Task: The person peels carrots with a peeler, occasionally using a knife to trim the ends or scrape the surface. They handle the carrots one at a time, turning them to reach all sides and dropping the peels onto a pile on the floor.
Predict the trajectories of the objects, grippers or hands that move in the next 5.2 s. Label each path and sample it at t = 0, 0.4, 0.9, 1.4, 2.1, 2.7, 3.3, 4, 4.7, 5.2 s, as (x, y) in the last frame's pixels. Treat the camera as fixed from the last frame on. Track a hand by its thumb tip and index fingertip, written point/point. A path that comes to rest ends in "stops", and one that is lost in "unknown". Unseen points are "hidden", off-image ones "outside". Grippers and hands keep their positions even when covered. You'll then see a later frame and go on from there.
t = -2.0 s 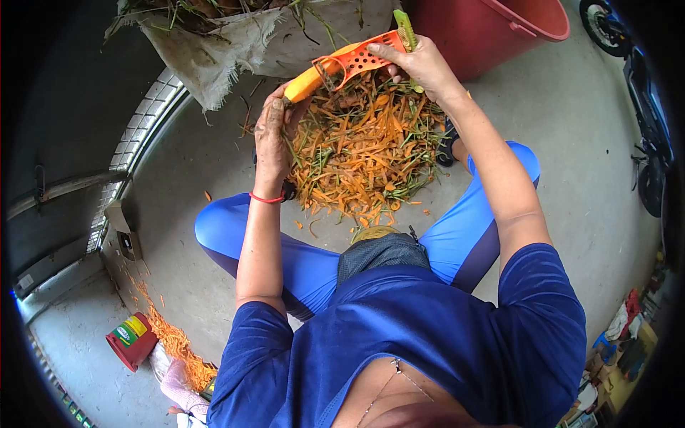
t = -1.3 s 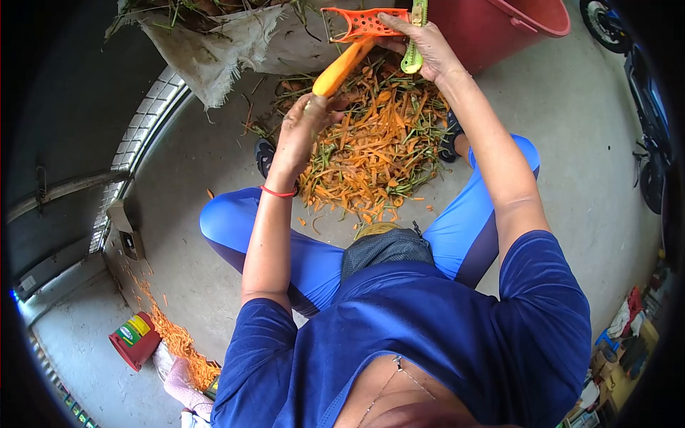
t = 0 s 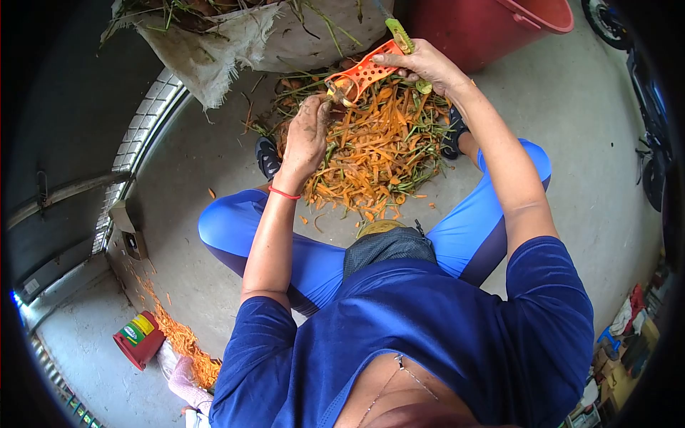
small carrot: (342, 88) (317, 74) (315, 77) (314, 80) (302, 77) (272, 60) (350, 78) (326, 79) (347, 57) (296, 94)
orange plastic peeler: (367, 71) (417, 36) (366, 51) (366, 56) (342, 105) stops
green-handled knife: (400, 36) (455, 19) (406, 22) (406, 24) (384, 51) (391, 48) (372, 41) (338, 59) (392, 38) (348, 83)
left hand: (326, 106)/(331, 101) (285, 108)/(293, 99) (279, 106)/(292, 90) (286, 112)/(295, 107) (260, 115)/(277, 98) (264, 112)/(277, 98) (348, 103)/(352, 88) (324, 95)/(332, 86) (324, 87)/(284, 78) (309, 97)/(300, 92)
right hand: (374, 62)/(386, 67) (425, 31)/(433, 37) (376, 44)/(386, 48) (373, 47)/(381, 53) (367, 57)/(382, 76) (374, 51)/(368, 70) (356, 47)/(355, 39) (356, 70)/(346, 54) (357, 52)/(364, 38) (348, 89)/(355, 92)

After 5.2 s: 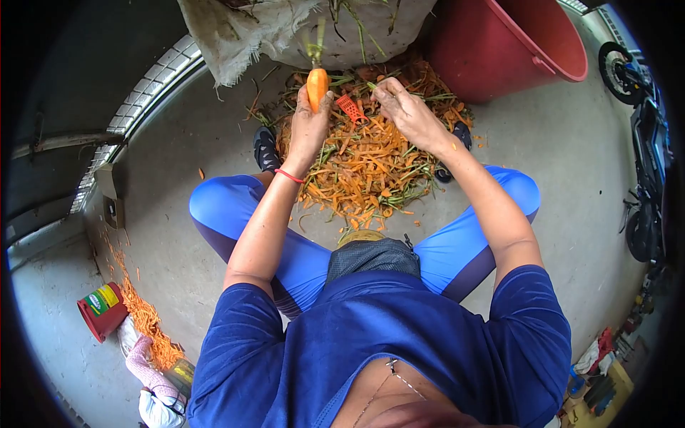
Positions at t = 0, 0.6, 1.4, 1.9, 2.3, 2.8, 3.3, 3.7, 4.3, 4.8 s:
small carrot: (317, 88) (343, 107) hidden hidden hidden hidden hidden hidden hidden hidden
orange plastic peeler: (350, 108) (350, 108) (350, 108) (350, 108) (350, 108) (349, 97) (414, 108) (424, 102) (442, 102) (446, 101)
green-handled knife: (372, 88) (443, 74) (537, 70) (516, 75) (385, 110) (354, 100) (432, 119) (439, 116) (458, 112) (464, 124)
large long carrot: hidden hidden hidden hidden hidden hidden (357, 111) (366, 107) (372, 103) (349, 139)
left hand: (329, 94)/(321, 87) (357, 118)/(348, 101) (350, 78)/(340, 55) (352, 152)/(347, 142) (342, 138)/(341, 135) (339, 119)/(333, 97) (352, 141)/(340, 121) (370, 116)/(361, 102) (370, 119)/(382, 106) (355, 169)/(335, 160)
right hand: (373, 94)/(376, 99) (371, 107)/(373, 105) (550, 32)/(541, 27) (525, 30)/(517, 26) (371, 116)/(376, 117) (351, 107)/(359, 97) (419, 116)/(422, 116) (428, 113)/(430, 113) (445, 106)/(448, 108) (457, 111)/(458, 113)

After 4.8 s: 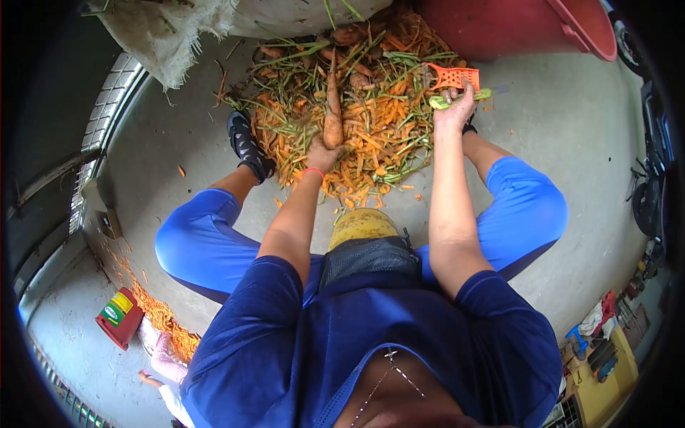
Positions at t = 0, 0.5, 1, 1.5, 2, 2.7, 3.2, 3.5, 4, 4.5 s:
orange plastic peeler: (452, 78) (401, 70) (433, 70) outside (385, 21) outside outside outside outside outside
green-handled knife: (471, 96) (431, 53) (473, 23) (534, 9) outside (543, 1) outside outside outside outside
large long carrot: (333, 113) (333, 106) (317, 97) (258, 12) (274, 13) (304, 27) (303, 24) (336, 53) (355, 42) (352, 44)
left hand: (342, 148)/(319, 138) (330, 142)/(338, 137) (317, 139)/(298, 121) (290, 98)/(292, 75) (324, 77)/(313, 56) (321, 99)/(318, 72) (321, 98)/(319, 77) (312, 109)/(294, 76) (322, 114)/(326, 89) (314, 115)/(325, 109)
right hand: (463, 80)/(463, 82) (405, 63)/(412, 48) (429, 57)/(431, 30) outside (390, 7)/outside outside outside outside outside outside

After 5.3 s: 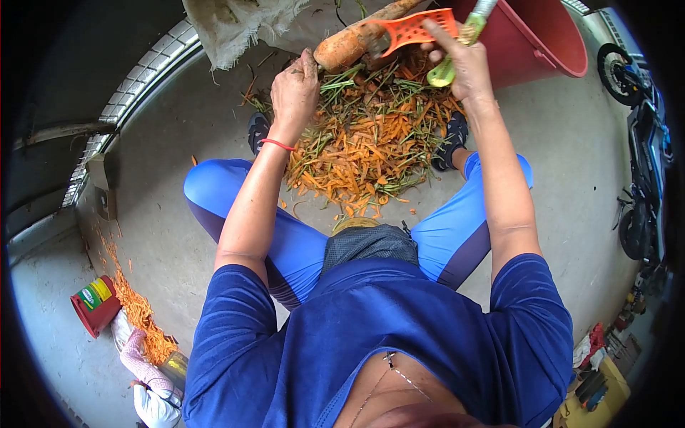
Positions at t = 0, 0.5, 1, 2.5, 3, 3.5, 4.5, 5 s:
orange plastic peeler: (412, 30) (369, 51) (464, 45) (433, 27) (393, 59) (468, 17) (474, 19) (439, 41)
green-handled knife: (469, 30) (430, 34) (502, 51) (484, 33) (448, 41) (518, 33) (515, 38) (489, 41)
large long carrot: (356, 40) (362, 42) (352, 75) (342, 63) (364, 60) (343, 54) (355, 57) (352, 57)
left hand: (310, 51)/(311, 65) (314, 57)/(317, 71) (294, 84)/(297, 94) (292, 95)/(306, 104) (318, 89)/(331, 91) (295, 91)/(297, 110) (300, 91)/(304, 114) (305, 90)/(307, 112)
right hand: (428, 27)/(428, 25) (384, 43)/(386, 41) (475, 41)/(477, 46) (444, 27)/(447, 28) (409, 49)/(409, 49) (485, 18)/(487, 23) (488, 24)/(488, 30) (455, 39)/(453, 43)

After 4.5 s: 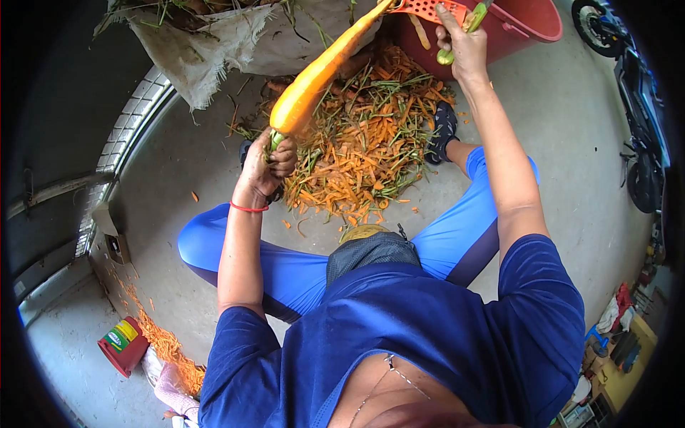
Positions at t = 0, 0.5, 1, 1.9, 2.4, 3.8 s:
orange plastic peeler: (428, 7) (394, 42) (442, 22) (390, 16) (334, 85) (342, 103)
green-handled knife: (475, 17) (446, 29) (484, 22) (434, 39) (371, 53) (360, 82)
large long carrot: (316, 77) (313, 78) (321, 88) (352, 78) (327, 94) (297, 67)
left hand: (270, 123)/(278, 145) (274, 121)/(280, 142) (271, 130)/(273, 152) (330, 127)/(329, 124) (319, 126)/(316, 134) (272, 113)/(282, 126)
right hand: (443, 9)/(445, 15) (409, 36)/(409, 39) (454, 21)/(458, 25) (415, 8)/(414, 19) (342, 76)/(345, 71) (360, 88)/(354, 80)

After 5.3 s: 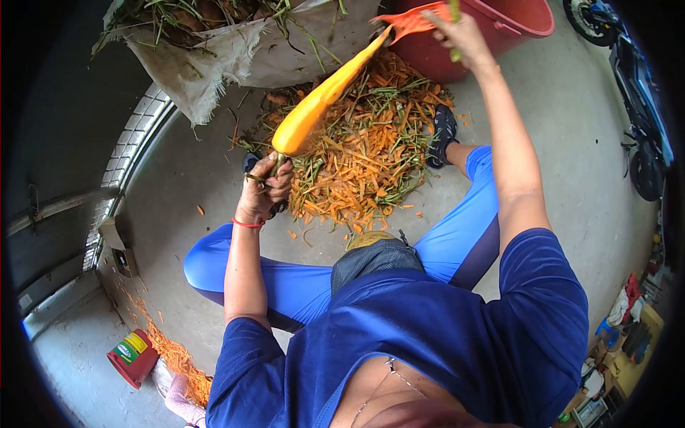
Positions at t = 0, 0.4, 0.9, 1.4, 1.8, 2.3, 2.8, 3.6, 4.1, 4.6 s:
orange plastic peeler: (412, 20) (326, 97) (372, 47) (403, 9) (377, 31) (368, 39) (365, 32) (337, 94) (424, 16) (321, 107)
green-handled knife: (454, 15) (364, 61) (411, 28) (437, 17) (418, 30) (418, 66) (420, 59) (372, 58) (461, 14) (353, 73)
large long carrot: (319, 101) (309, 84) (312, 103) (312, 98) (331, 90) (349, 98) (353, 83) (330, 76) (296, 104) (314, 87)
left hand: (271, 154)/(279, 171) (281, 142)/(282, 158) (280, 152)/(284, 172) (268, 157)/(272, 174) (289, 149)/(294, 167) (344, 155)/(335, 158) (351, 141)/(334, 100) (311, 135)/(305, 127) (276, 150)/(280, 158) (288, 146)/(296, 158)
right hand: (426, 18)/(433, 26) (331, 87)/(332, 86) (379, 39)/(391, 42) (419, 8)/(413, 10) (401, 28)/(388, 22) (395, 26)/(387, 27) (389, 18)/(387, 25) (344, 79)/(347, 76) (435, 9)/(438, 18) (326, 96)/(332, 94)

